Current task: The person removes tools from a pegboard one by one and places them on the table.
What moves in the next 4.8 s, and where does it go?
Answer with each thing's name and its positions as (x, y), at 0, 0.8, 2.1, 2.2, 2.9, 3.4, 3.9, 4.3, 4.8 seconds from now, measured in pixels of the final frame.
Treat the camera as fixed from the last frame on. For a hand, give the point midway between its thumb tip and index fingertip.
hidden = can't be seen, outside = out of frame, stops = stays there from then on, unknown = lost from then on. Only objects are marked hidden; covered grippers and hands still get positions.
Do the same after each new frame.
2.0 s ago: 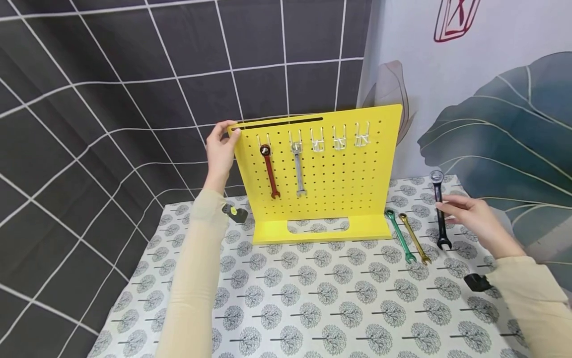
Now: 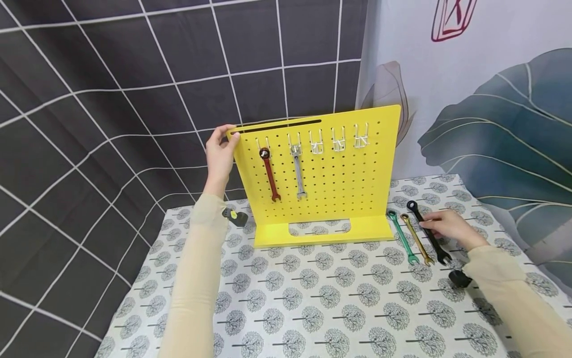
right hand: (429, 220) (431, 224) (429, 225) (428, 226) (418, 201) (394, 186) (367, 178) (343, 178) (322, 176)

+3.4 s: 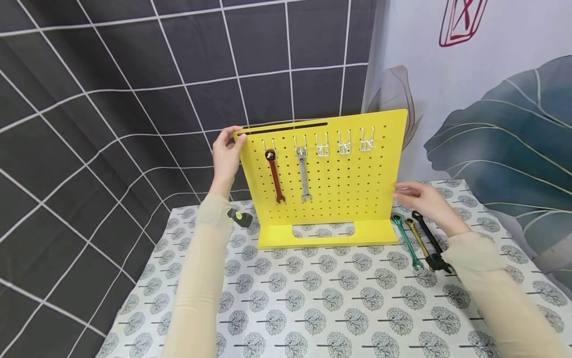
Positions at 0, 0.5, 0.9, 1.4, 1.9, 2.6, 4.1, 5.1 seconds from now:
right hand: (399, 189) (372, 181) (348, 180) (327, 178) (314, 174) (306, 175) (306, 177) (305, 168)

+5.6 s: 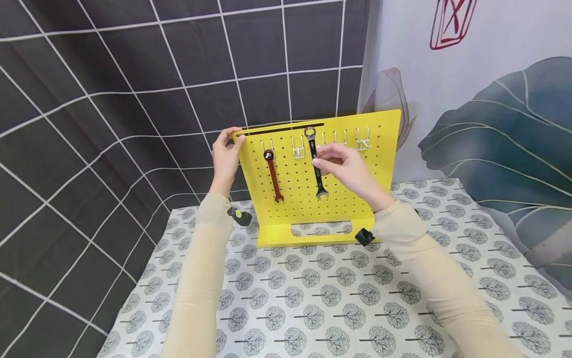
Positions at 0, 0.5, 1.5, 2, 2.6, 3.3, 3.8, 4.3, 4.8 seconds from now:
silver wrench: (316, 163) (360, 143) (449, 134) (479, 137) (472, 165) (462, 191) (459, 205) (456, 215) (452, 224)
right hand: (319, 158) (363, 138) (455, 127) (484, 130) (476, 154) (463, 181) (459, 194) (456, 205) (451, 213)

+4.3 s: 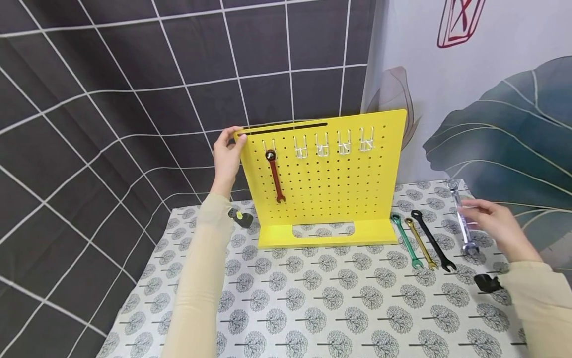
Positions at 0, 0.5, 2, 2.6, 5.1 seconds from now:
silver wrench: (462, 218) (457, 227) (449, 242) (449, 243) hidden
right hand: (462, 208) (457, 216) (450, 227) (449, 230) unknown

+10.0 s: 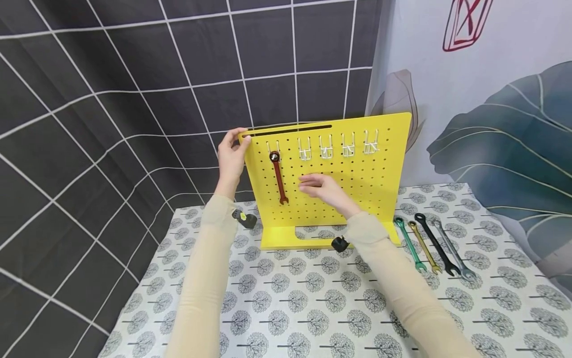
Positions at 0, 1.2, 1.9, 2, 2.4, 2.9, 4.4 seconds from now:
red wrench: (279, 178) (279, 178) (276, 183) (277, 183) (278, 184) (276, 185) (290, 170)
right hand: (303, 184) (285, 183) (280, 188) (280, 188) (279, 187) (279, 187) (293, 172)

